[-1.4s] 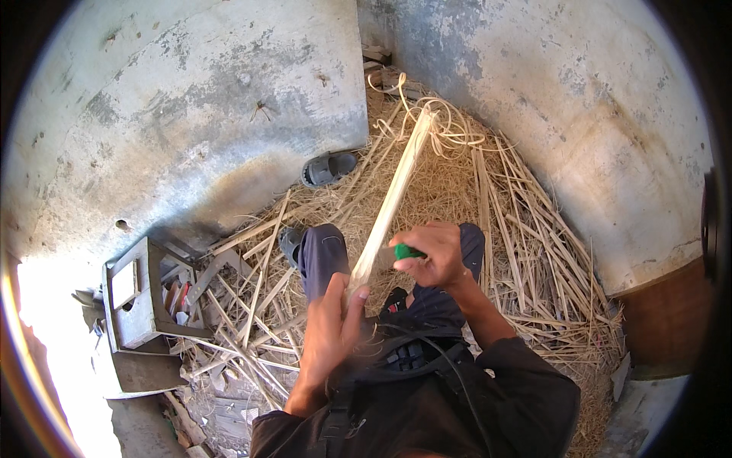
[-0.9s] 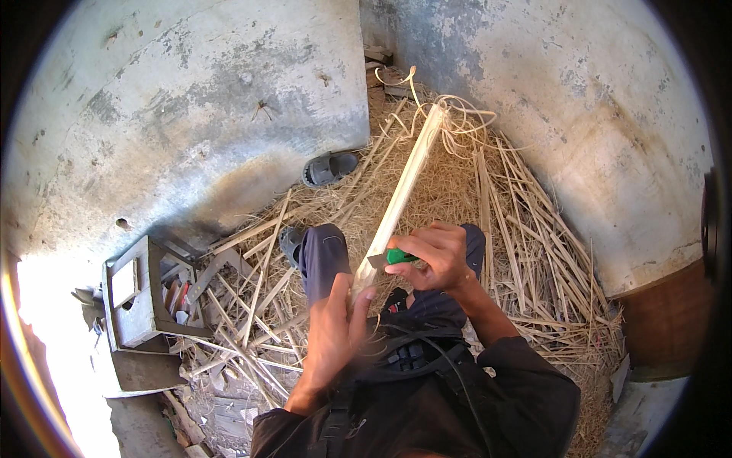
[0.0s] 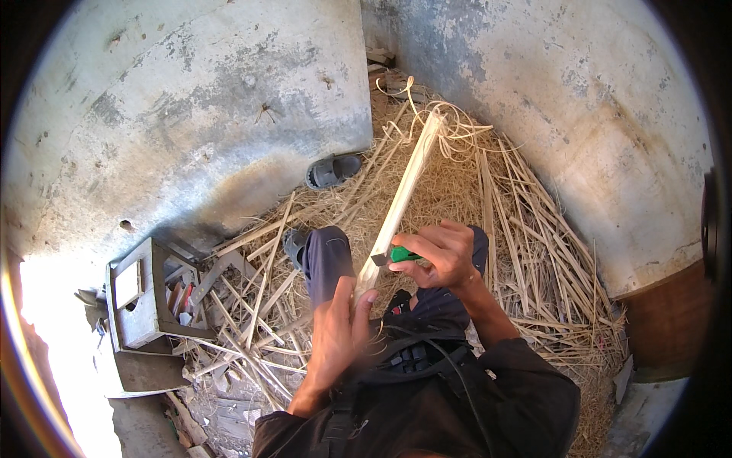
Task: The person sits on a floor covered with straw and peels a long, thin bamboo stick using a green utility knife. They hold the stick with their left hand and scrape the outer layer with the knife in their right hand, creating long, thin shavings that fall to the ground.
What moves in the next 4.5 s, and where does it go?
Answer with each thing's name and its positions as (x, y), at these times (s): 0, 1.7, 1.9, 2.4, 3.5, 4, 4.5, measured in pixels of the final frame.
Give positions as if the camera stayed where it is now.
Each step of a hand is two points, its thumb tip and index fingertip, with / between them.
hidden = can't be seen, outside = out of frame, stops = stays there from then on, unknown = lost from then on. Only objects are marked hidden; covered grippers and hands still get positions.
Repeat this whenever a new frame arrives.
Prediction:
long thin bamboo stick: (392, 218) (387, 234) (387, 228) (394, 233) (391, 218) stops
green utility knife: (400, 254) (436, 194) (428, 220) (440, 209) (406, 248) stops
left hand: (372, 293)/(357, 291) (364, 293)/(353, 306) (368, 286)/(355, 298) (374, 282)/(370, 281) (368, 265)/(384, 265) (369, 265)/(379, 278) (370, 267)/(374, 284)
right hand: (388, 268)/(397, 241) (425, 204)/(414, 193) (398, 225)/(392, 214) (407, 220)/(397, 214) (391, 260)/(395, 237) (390, 261)/(392, 234) (392, 260)/(394, 230)

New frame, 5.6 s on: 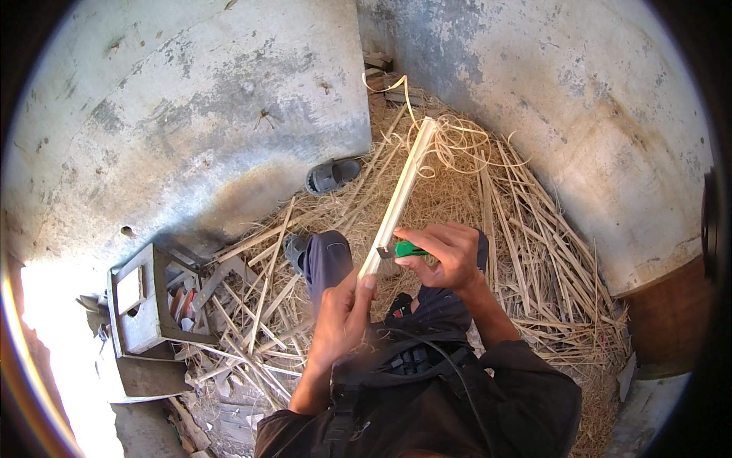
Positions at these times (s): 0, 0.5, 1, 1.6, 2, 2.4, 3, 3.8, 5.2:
long thin bamboo stick: (388, 224) (385, 237) (388, 247) (393, 226) (387, 224) (388, 226) (388, 251) (384, 228) (382, 226)
green utility knife: (406, 248) (431, 215) (453, 195) (409, 252) (400, 253) (402, 252) (448, 192) (398, 253) (398, 247)
left hand: (369, 275)/(370, 297) (367, 285)/(368, 307) (368, 297)/(369, 317) (366, 276)/(372, 301) (364, 272)/(371, 298) (361, 274)/(367, 303) (361, 294)/(362, 323) (367, 278)/(372, 295) (375, 283)/(360, 288)
right hand: (396, 259)/(399, 232) (417, 222)/(419, 199) (435, 194)/(437, 177) (395, 261)/(401, 243) (389, 267)/(397, 243) (391, 264)/(398, 239) (435, 188)/(439, 180) (388, 263)/(392, 241) (389, 257)/(392, 235)

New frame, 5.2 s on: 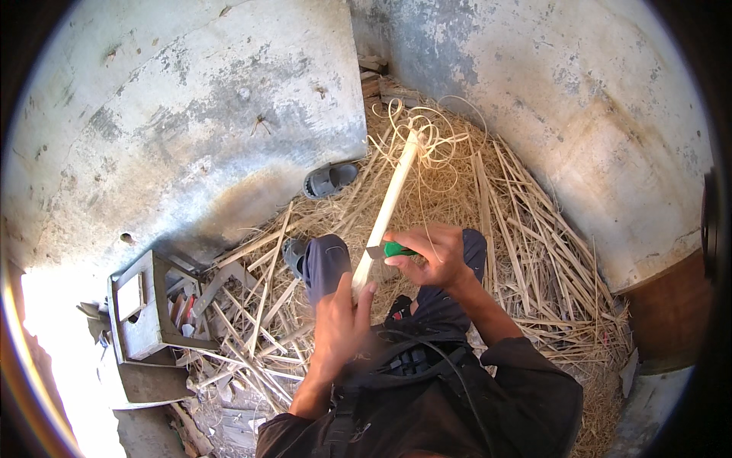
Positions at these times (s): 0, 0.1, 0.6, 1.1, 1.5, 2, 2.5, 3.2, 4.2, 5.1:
long thin bamboo stick: (379, 229) (378, 233) (382, 257) (384, 251) (389, 230) (387, 227) (409, 285) (388, 232) (382, 254) (380, 232)
green utility knife: (395, 250) (395, 249) (443, 196) (450, 180) (400, 261) (402, 249) (490, 154) (404, 255) (456, 177) (405, 238)
left hand: (372, 285)/(357, 291) (372, 286)/(358, 291) (376, 304)/(362, 306) (369, 300)/(361, 283) (372, 287)/(363, 265) (372, 285)/(362, 263) (386, 323)/(382, 304) (370, 288)/(366, 269) (363, 296)/(359, 279) (359, 280)/(348, 259)
right hand: (386, 259)/(388, 238) (385, 258)/(387, 236) (430, 196)/(430, 186) (448, 184)/(433, 184) (387, 274)/(396, 252) (390, 259)/(399, 236) (485, 161)/(475, 159) (391, 267)/(397, 246) (441, 173)/(446, 167) (391, 249)/(396, 228)

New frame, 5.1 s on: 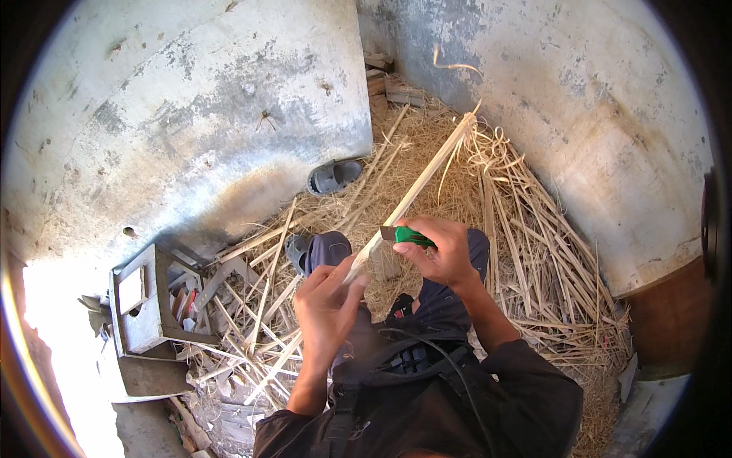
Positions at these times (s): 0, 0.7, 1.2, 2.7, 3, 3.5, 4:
long thin bamboo stick: (383, 230) (383, 231) (386, 232) (377, 240) (351, 242) (337, 236) (245, 269)
green utility knife: (408, 236) (403, 248) (438, 215) (449, 192) (490, 165) (361, 243) (260, 264)
left hand: (362, 278)/(351, 256) (366, 282)/(355, 255) (368, 285)/(358, 260) (359, 291)/(353, 267) (334, 289)/(330, 271) (363, 266)/(343, 269) (263, 267)/(261, 276)
right hand: (394, 247)/(399, 226) (391, 260)/(394, 236) (427, 213)/(433, 196) (434, 191)/(438, 180) (487, 170)/(480, 168) (360, 246)/(356, 240) (591, 179)/(578, 72)

